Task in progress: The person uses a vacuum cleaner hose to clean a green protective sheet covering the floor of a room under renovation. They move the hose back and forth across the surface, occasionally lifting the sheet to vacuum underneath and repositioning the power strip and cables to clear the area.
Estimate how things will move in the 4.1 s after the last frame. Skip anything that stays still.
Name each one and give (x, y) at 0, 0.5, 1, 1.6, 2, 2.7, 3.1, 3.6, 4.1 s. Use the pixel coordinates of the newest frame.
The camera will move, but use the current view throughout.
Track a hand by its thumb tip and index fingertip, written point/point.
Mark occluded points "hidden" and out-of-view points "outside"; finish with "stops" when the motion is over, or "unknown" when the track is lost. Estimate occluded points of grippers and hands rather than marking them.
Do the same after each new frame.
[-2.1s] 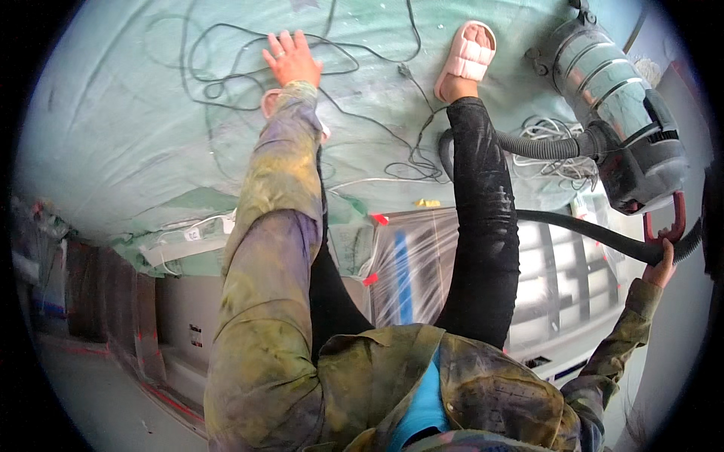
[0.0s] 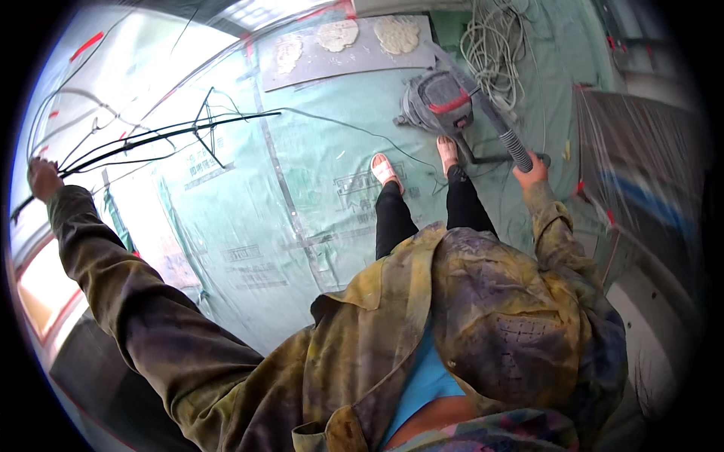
grey ribbed vacuum hose with nozzle: (515, 147) (530, 169) (532, 170) (534, 228) (536, 280) (599, 283) (578, 310) (565, 300) (550, 290)
thin black tangled cable: (85, 141) (77, 141) (69, 142) (152, 107) (175, 82) (291, 98) stops
right hand: (518, 169)/(526, 152) (528, 185)/(539, 172) (528, 183)/(541, 173) (518, 235)/(534, 239) (537, 284)/(550, 292) (597, 349)/(607, 359) (601, 354)/(609, 365) unknown

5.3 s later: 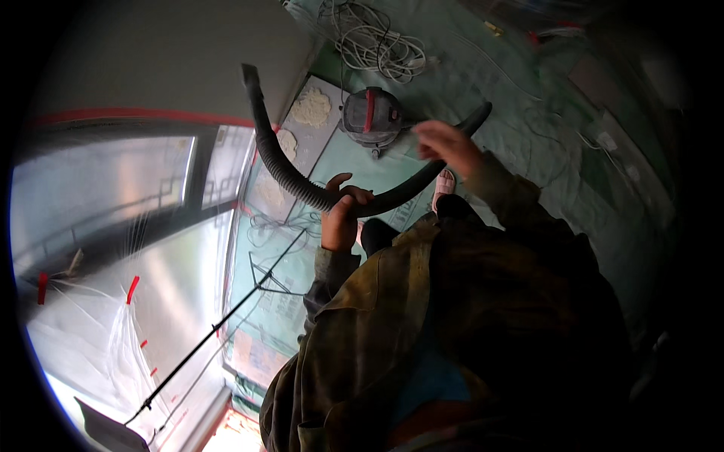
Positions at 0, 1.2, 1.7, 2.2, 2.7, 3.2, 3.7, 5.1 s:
grey ribbed vacuum hose with nozzle: (334, 202) (437, 139) (486, 127) (487, 129) (482, 130) (470, 84) (413, 71) (356, 97)
white power strip with cord: (416, 62) (416, 62) (416, 62) (427, 46) (438, 27) outside (421, 42) (410, 92)
black vacuum power cord with plug: hidden (347, 84) (347, 84) (347, 84) (347, 84) (347, 84) (347, 84) outside
left hand: (351, 197)/(353, 174) (391, 140)/(396, 134) (465, 138)/(460, 138) (464, 142)/(462, 144) (467, 140)/(462, 137) (451, 90)/(449, 88) (414, 61)/(419, 59) (388, 84)/(382, 85)
right hand: (425, 138)/(418, 132) (469, 53)/(467, 50) (468, 58)/(467, 54) (443, 62)/(443, 61) (456, 27)/(454, 26) outside (448, 47)/(444, 39) unknown

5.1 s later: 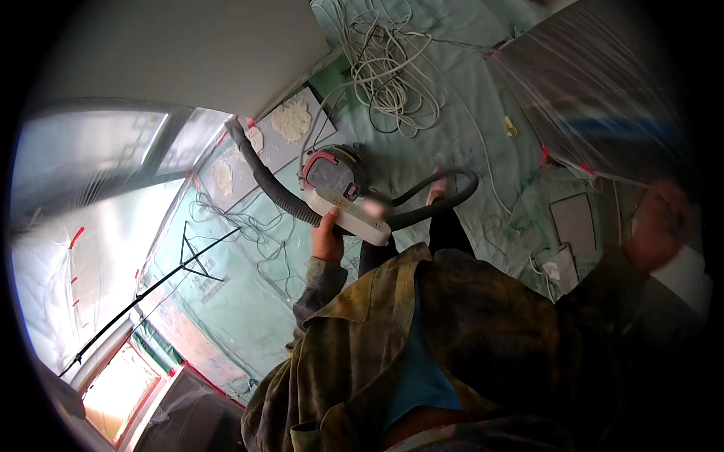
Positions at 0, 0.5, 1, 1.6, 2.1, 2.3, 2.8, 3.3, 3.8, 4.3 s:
grey ribbed vacuum hose with nozzle: (296, 208) (311, 281) (414, 332) (398, 384) (419, 421) (425, 433) outside (391, 439) (416, 429) (412, 426)
white power strip with cord: (351, 219) (365, 282) (435, 340) (401, 392) (419, 436) (420, 449) outside outside (399, 451) (418, 447)
black vacuum power cord with plug: (532, 107) hidden hidden (463, 375) (434, 363) (444, 380) (449, 368) (454, 351) (435, 322) (436, 366)
left hand: (329, 212)/(329, 198) (352, 289)/(346, 262) (430, 346)/(431, 322) (401, 402)/(409, 380) (417, 433)/(429, 420) (419, 443)/(427, 433) outside/(421, 451) outside/(403, 439) (401, 443)/(416, 430) (417, 428)/(431, 417)

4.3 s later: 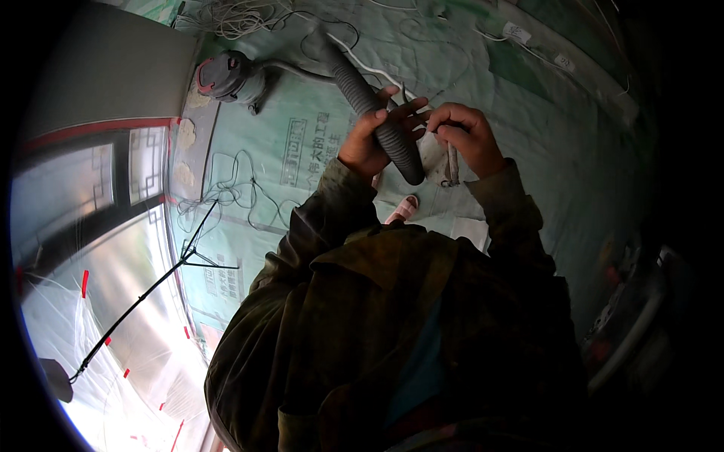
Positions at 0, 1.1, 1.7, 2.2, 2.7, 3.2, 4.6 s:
grey canister vacuum cleaner with red handle: (231, 78) (231, 78) (231, 78) (231, 78) (231, 78) (438, 392) (414, 176)
grey ribbed vacuum hose with nozzle: (387, 133) (401, 106) (423, 124) (347, 297) (382, 432) outside (453, 438)
white power strip with cord: (436, 158) (423, 204) (429, 187) (539, 162) (496, 161) (486, 178) (524, 142)
black vacuum power cord with plug: (419, 111) (447, 122) (439, 135) (361, 254) (375, 407) (423, 445) (436, 407)
left hand: (380, 111)/(396, 89) (419, 142)/(425, 112) (413, 152)/(412, 125) (350, 283)/(341, 276) (372, 435)/(370, 429) outside outside
right hand: (442, 132)/(434, 132) (466, 117)/(453, 121) (437, 151)/(435, 163) (595, 164)/(589, 171) (553, 166)/(549, 173) (528, 195)/(527, 200) (569, 146)/(566, 149)

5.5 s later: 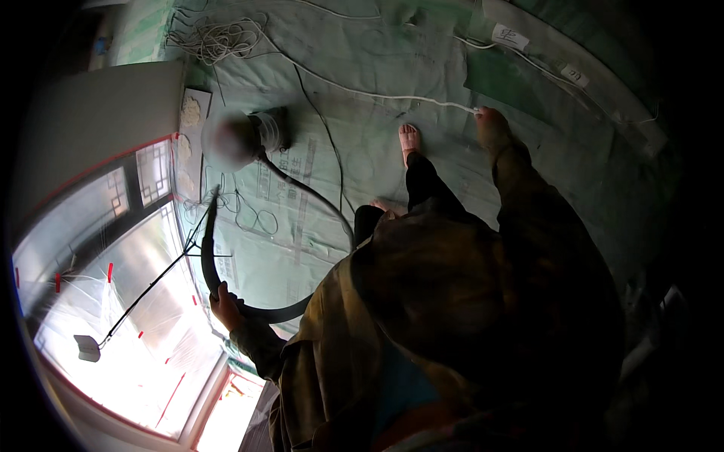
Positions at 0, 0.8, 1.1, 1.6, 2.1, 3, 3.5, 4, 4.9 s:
grey ribbed vacuum hose with nozzle: (243, 311) (212, 207) (212, 119) (210, 61) (197, 33) (221, 37) (225, 51) (210, 78) (175, 85)
black vacuum power cord with plug: (334, 153) (307, 91) (307, 91) (307, 91) (307, 91) (307, 91) (280, 101) (250, 90) (240, 77)
left hand: (223, 284)/(225, 289) (209, 175)/(206, 183) (223, 116)/(213, 116) (201, 96)/(205, 90) (192, 90)/(196, 93) (236, 91)/(236, 97) (236, 92)/(239, 95) (208, 103)/(211, 107) (167, 68)/(174, 62)
right hand: (474, 116)/(478, 111) (446, 119)/(445, 112) (327, 52)/(328, 60) (209, 12)/(212, 18) (187, 20)/(190, 23) (221, 31)/(225, 34) (225, 41)/(229, 44) (192, 72)/(196, 73) (175, 87)/(176, 88)

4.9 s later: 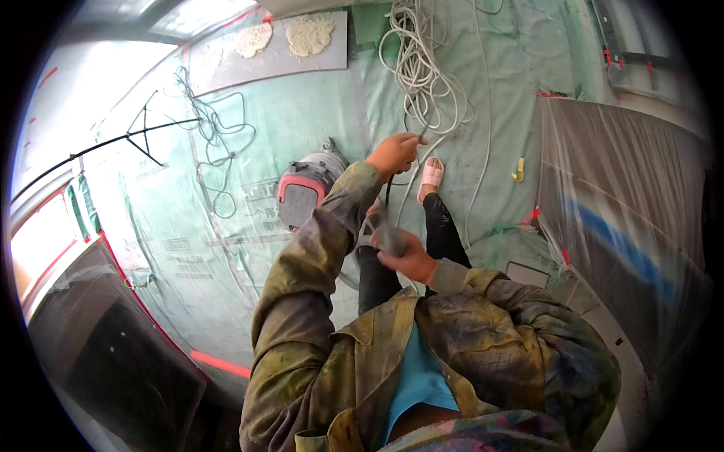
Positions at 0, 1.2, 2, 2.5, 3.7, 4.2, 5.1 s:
grey ribbed vacuum hose with nozzle: (387, 237) (386, 372) (484, 349) (419, 340) (428, 402) (433, 400) (430, 384)
black vacuum power cord with plug: (390, 186) (388, 217) (398, 307) (376, 264) (359, 242) (460, 361) outside
left hand: (417, 141)/(426, 145) (392, 254)/(409, 250) outside outside (416, 320)/(419, 316) outside unknown
right hand: (386, 251)/(382, 238) (375, 390)/(374, 376) (466, 359)/(457, 353) (401, 348)/(399, 340) (398, 398)/(403, 397) (440, 404)/(460, 388) (450, 380)/(446, 375)

